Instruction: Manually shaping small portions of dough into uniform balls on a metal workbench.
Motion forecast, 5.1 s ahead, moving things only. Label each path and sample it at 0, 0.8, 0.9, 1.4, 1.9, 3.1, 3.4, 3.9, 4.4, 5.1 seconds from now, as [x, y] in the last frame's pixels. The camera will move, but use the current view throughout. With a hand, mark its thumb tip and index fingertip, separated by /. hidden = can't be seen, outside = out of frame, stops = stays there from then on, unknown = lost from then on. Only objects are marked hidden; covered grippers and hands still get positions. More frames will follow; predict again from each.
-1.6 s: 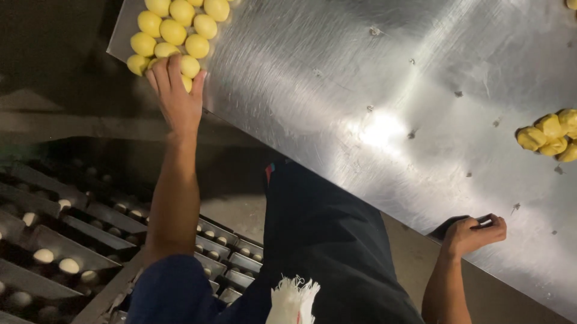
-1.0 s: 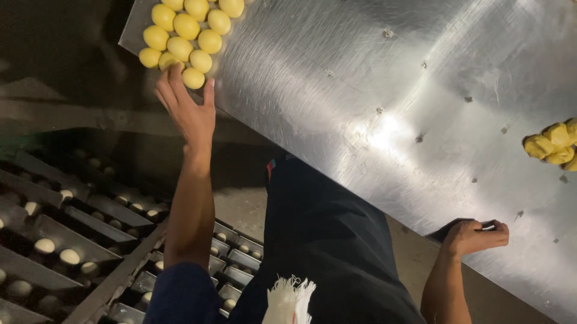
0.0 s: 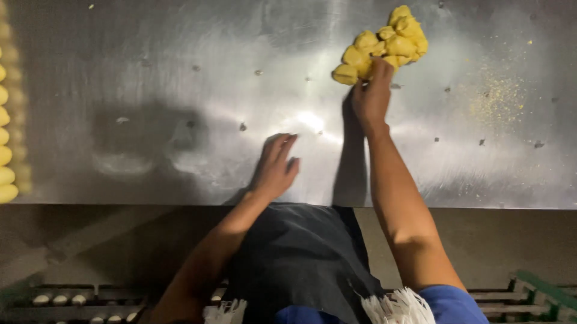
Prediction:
small yellow dough portion: hidden [318, 166] [297, 154] hidden hidden [289, 164] hidden hidden hidden hidden
left hand: [294, 158]/[289, 133] [329, 160]/[317, 153] [311, 148]/[299, 144] [343, 143]/[343, 138] [291, 172]/[291, 164] [292, 161]/[293, 154] [308, 113]/[309, 108] [334, 157]/[338, 151] [296, 101]/[296, 94] [310, 146]/[310, 138]
right hand: [364, 77]/[375, 58] [396, 170]/[403, 157] [395, 162]/[405, 151] [369, 143]/[372, 133] [395, 171]/[397, 164] [397, 165]/[399, 159] [394, 128]/[396, 122] [377, 155]/[378, 151] [400, 114]/[401, 107] [384, 146]/[383, 141]

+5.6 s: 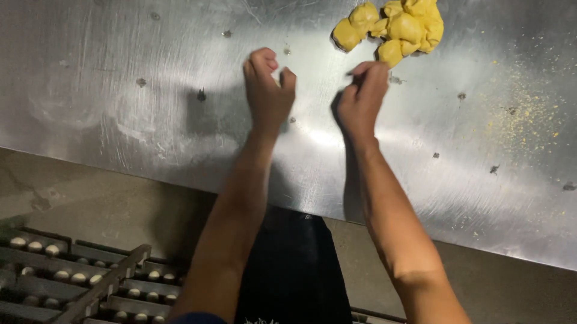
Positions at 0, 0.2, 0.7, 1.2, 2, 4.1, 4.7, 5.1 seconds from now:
small yellow dough portion: [275, 81] [280, 97] [254, 122] [267, 114] [320, 138] hidden hidden hidden
small yellow dough portion: hidden [348, 106] [341, 117] [333, 128] [336, 127] hidden hidden hidden
small yellow dough portion: [347, 34] [347, 34] [347, 34] [347, 34] [347, 34] [347, 34] [347, 34] [337, 43]
small yellow dough portion: [363, 17] [363, 17] [363, 17] [363, 17] [363, 17] [363, 17] [363, 17] [373, 64]
left hand: [284, 75]/[273, 58] [292, 94]/[283, 71] [258, 119]/[261, 101] [278, 116]/[276, 88] [330, 151]/[325, 117] unknown
right hand: [359, 89]/[360, 79] [345, 98]/[348, 88] [364, 126]/[361, 115] [323, 123]/[330, 110] [370, 139]/[373, 129] [318, 120]/[332, 109] [344, 97]/[355, 72] [346, 48]/[343, 25]

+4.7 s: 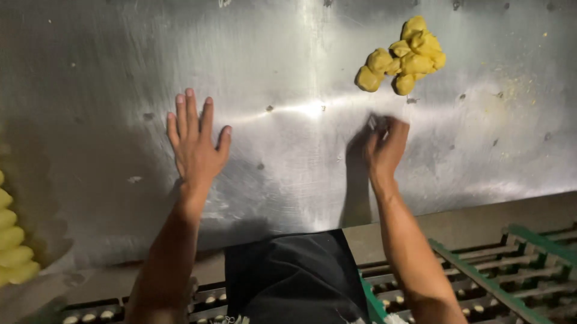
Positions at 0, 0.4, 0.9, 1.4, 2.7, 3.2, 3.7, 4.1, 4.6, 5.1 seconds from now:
small yellow dough portion: [368, 78] [363, 90] [337, 145] hidden hidden hidden hidden [257, 149] stops
small yellow dough portion: [380, 61] [396, 97] [414, 139] hidden hidden hidden hidden hidden hidden hidden
left hand: [228, 128]/[209, 100] [290, 127]/[292, 106] [349, 150]/[340, 135] [324, 98]/[317, 96] [335, 124]/[328, 123] [265, 99]/[266, 85] [315, 85]/[311, 90] [259, 150]/[259, 142] [305, 88]/[300, 93] [258, 150]/[253, 142]
right hand: [381, 132]/[388, 111] [373, 92]/[368, 76] [421, 136]/[415, 134] [366, 114]/[374, 108] [345, 135]/[344, 131] [373, 115]/[371, 108] [330, 115]/[329, 110] [370, 133]/[369, 128] [331, 114]/[328, 106] [373, 135]/[373, 130]

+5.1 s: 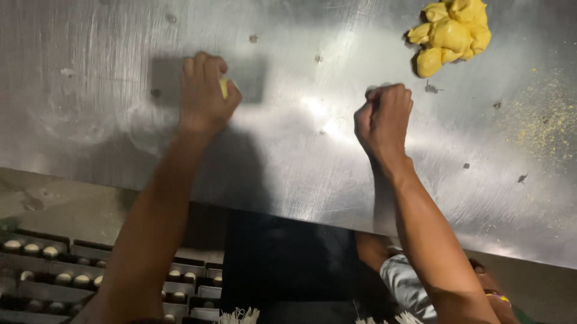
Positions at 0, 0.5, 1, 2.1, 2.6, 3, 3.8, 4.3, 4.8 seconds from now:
small yellow dough portion: [223, 87] [291, 51] [262, 100] [250, 94] [310, 122] hidden hidden hidden hidden
small yellow dough portion: hidden hidden hidden [323, 114] [331, 118] [319, 122] outside outside hidden
left hand: [228, 88]/[223, 72] [299, 45]/[295, 24] [265, 92]/[269, 78] [260, 103]/[254, 76] [318, 136]/[319, 103] [315, 137]/[317, 113] outside outside outside
right hand: [372, 106]/[372, 95] [332, 62]/[329, 44] [335, 115]/[329, 99] [315, 109]/[326, 92] [378, 171]/[387, 157] [379, 177]/[381, 163] [290, 152]/[312, 138] [285, 150]/[308, 136] [291, 154]/[316, 140]

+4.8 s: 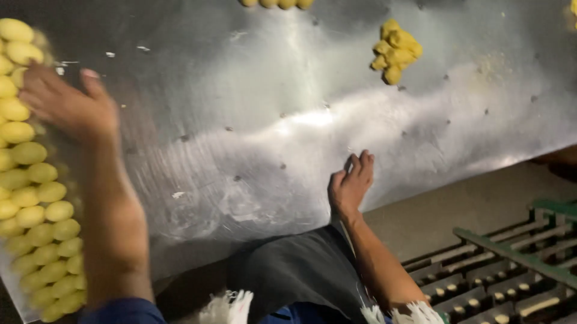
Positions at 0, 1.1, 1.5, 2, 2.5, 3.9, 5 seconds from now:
small yellow dough portion: [392, 75] [443, 143] [412, 159] [453, 87] [428, 52] stops
stretchy yellow dough portion: hidden [401, 65] [390, 126] [375, 148] [373, 143] [376, 142] [431, 165]
yellow dough lump: hidden hidden [422, 68] [415, 79] hidden [478, 70] hidden
left hand: [91, 81]/[32, 66] [414, 76]/[409, 60] [389, 133]/[386, 126] [374, 160]/[368, 153] [374, 151]/[371, 134] [381, 155]/[368, 132] [434, 168]/[423, 152]
right hand: [343, 172]/[355, 156] [469, 143]/[469, 141] [436, 162]/[436, 146] [479, 106]/[490, 89] [403, 95]/[393, 72] [461, 102]/[496, 69] [442, 163]/[441, 142]

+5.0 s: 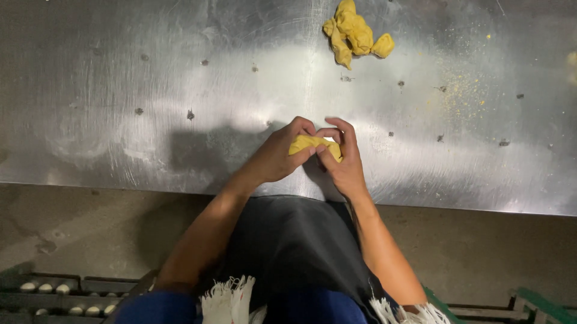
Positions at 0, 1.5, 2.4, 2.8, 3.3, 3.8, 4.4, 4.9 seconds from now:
stretchy yellow dough portion: [311, 146] hidden hidden hidden hidden hidden [264, 100] [255, 110]
left hand: [314, 152]/[310, 132] [254, 110]/[252, 105] [237, 77]/[235, 72] [238, 143]/[241, 138] [233, 72]/[231, 66] [241, 139]/[244, 131] [269, 95]/[263, 84] [262, 122]/[265, 109]
right hand: [318, 146]/[327, 122] [268, 113]/[269, 105] [294, 97]/[294, 86] [298, 155]/[296, 147] [318, 107]/[320, 98] [301, 159]/[301, 152] [298, 108]/[298, 98] [294, 135]/[290, 124]

